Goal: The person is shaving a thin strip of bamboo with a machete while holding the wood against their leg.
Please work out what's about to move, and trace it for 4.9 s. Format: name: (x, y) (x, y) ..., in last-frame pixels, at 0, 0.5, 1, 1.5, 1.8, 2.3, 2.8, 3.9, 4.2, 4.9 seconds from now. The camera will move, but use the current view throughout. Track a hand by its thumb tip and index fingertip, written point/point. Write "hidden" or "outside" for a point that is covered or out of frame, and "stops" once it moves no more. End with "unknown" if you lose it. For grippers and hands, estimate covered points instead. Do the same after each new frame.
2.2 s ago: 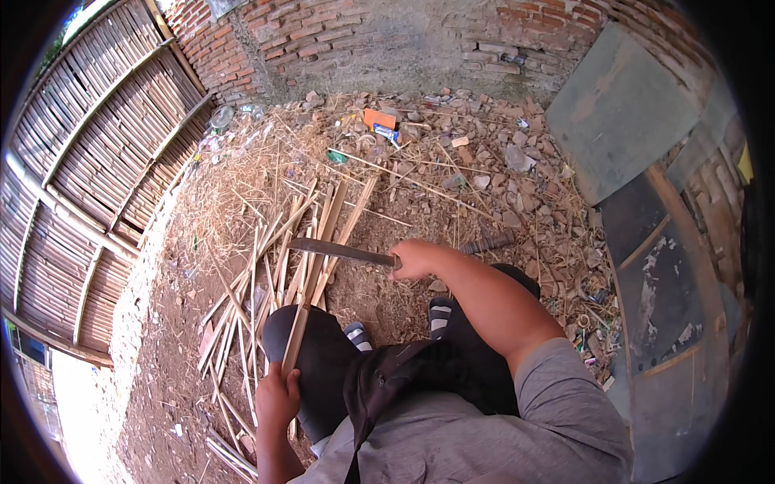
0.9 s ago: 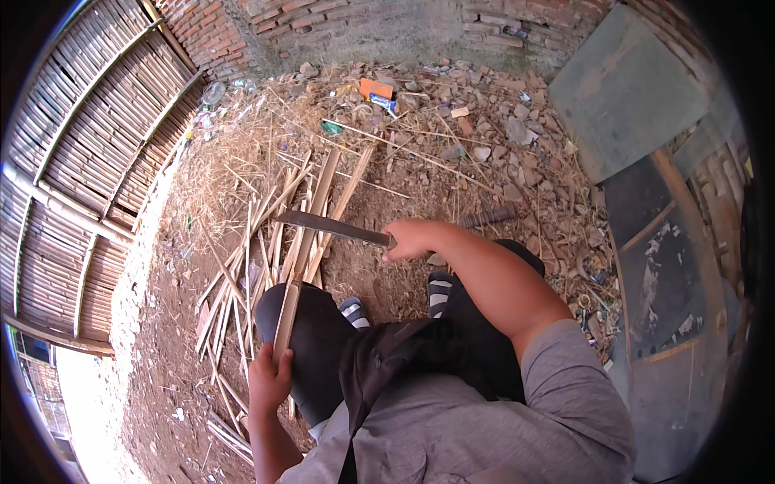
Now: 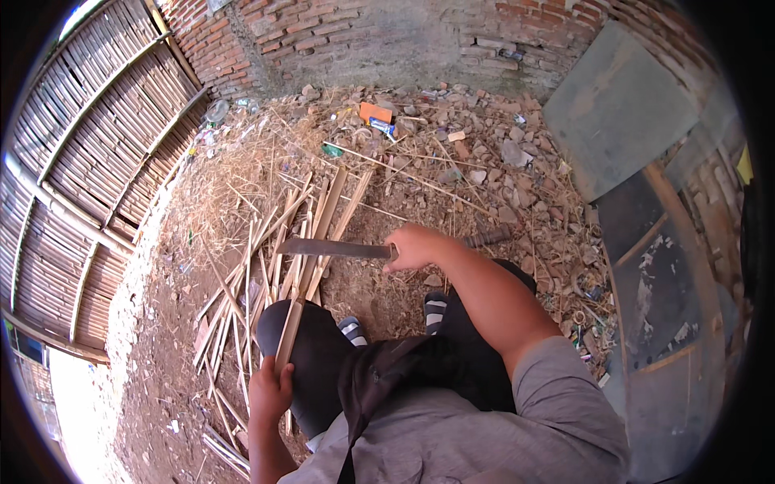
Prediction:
dark-bladed machete: (338, 248) (332, 259) (330, 268) (333, 271) (358, 207) (353, 223) (337, 257) (347, 237) (342, 248) (342, 245)
right hand: (390, 272)/(391, 254) (388, 280)/(388, 263) (387, 282)/(387, 267) (387, 285)/(386, 269) (400, 247)/(406, 234) (396, 258)/(401, 242) (391, 277)/(389, 258) (392, 268)/(394, 249) stops

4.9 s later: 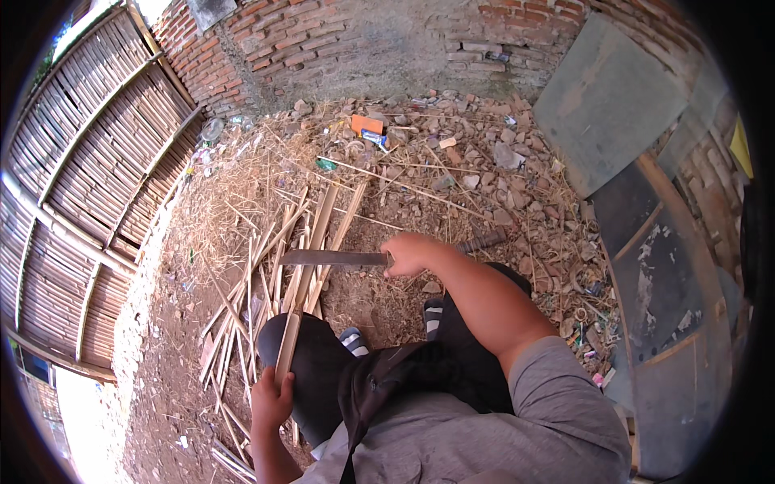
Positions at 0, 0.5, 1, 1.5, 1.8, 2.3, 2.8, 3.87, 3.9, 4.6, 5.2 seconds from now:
dark-bladed machete: (337, 258) (336, 254) (351, 228) (339, 255) (339, 255) (339, 255) (339, 254) (334, 252) stops
right hand: (387, 279)/(386, 261) (385, 281)/(385, 263) (394, 263)/(397, 246) (390, 278)/(388, 260) (389, 278)/(389, 260) (389, 279)/(389, 260) (389, 278)/(389, 261) (386, 271)/(387, 257) stops

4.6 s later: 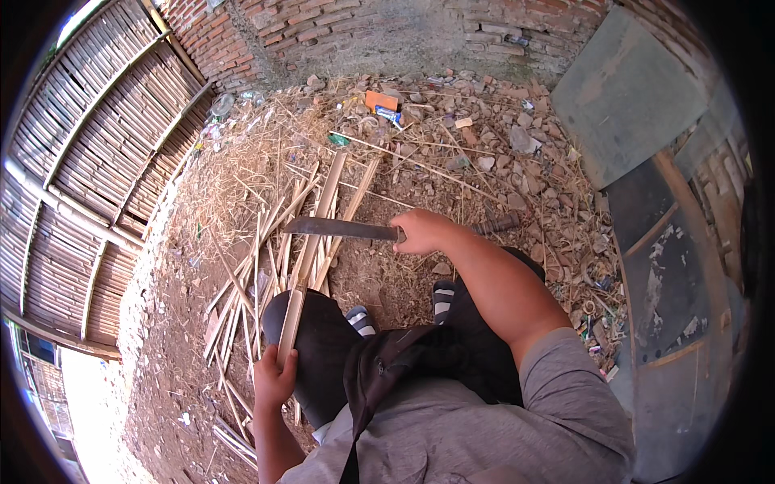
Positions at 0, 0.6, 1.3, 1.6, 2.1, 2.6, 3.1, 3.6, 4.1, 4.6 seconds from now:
dark-bladed machete: (344, 227) (344, 224) (351, 218) (342, 249) (338, 248) (352, 218) (346, 237) stops

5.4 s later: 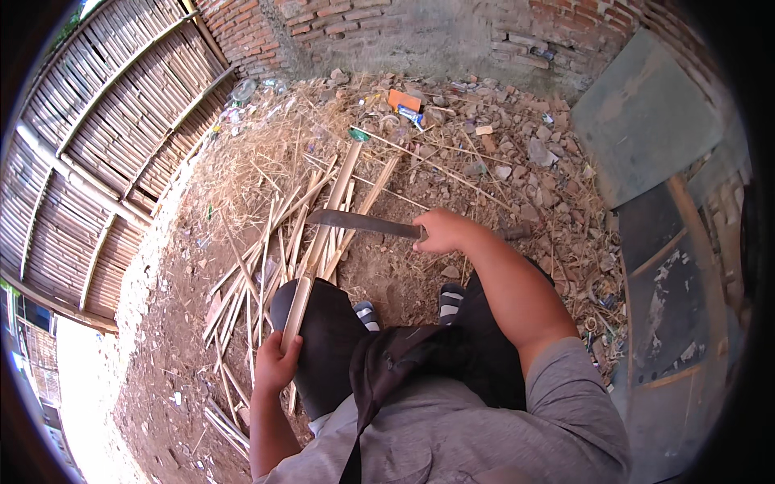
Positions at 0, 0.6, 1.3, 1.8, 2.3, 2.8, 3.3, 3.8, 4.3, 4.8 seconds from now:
right hand: (416, 251)/(418, 235) (411, 259)/(411, 243) (412, 254)/(418, 238) (410, 258)/(413, 242) (411, 258)/(412, 242) (410, 260)/(411, 243) (407, 260)/(409, 244) (407, 262)/(408, 247) (406, 263)/(409, 248) (415, 254)/(414, 241)

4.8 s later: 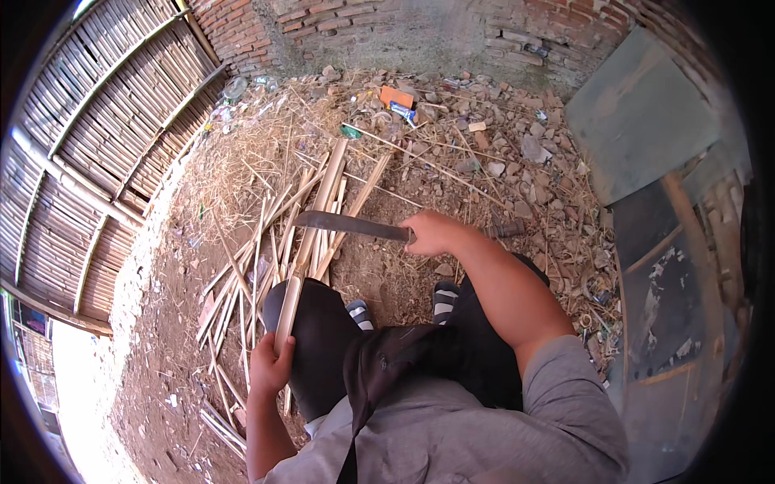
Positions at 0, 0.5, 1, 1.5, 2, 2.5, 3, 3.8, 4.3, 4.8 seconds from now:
dark-bladed machete: (354, 225) (353, 224) (363, 213) (365, 217) (356, 233) (353, 236) (364, 216) (352, 234) (360, 215) (369, 204)
right hand: (409, 252)/(407, 239) (404, 253)/(405, 235) (414, 247)/(412, 229) (412, 248)/(415, 235) (407, 258)/(407, 240) (405, 263)/(402, 244) (409, 250)/(412, 232) (405, 261)/(402, 243) (407, 251)/(408, 233) (413, 242)/(417, 227)

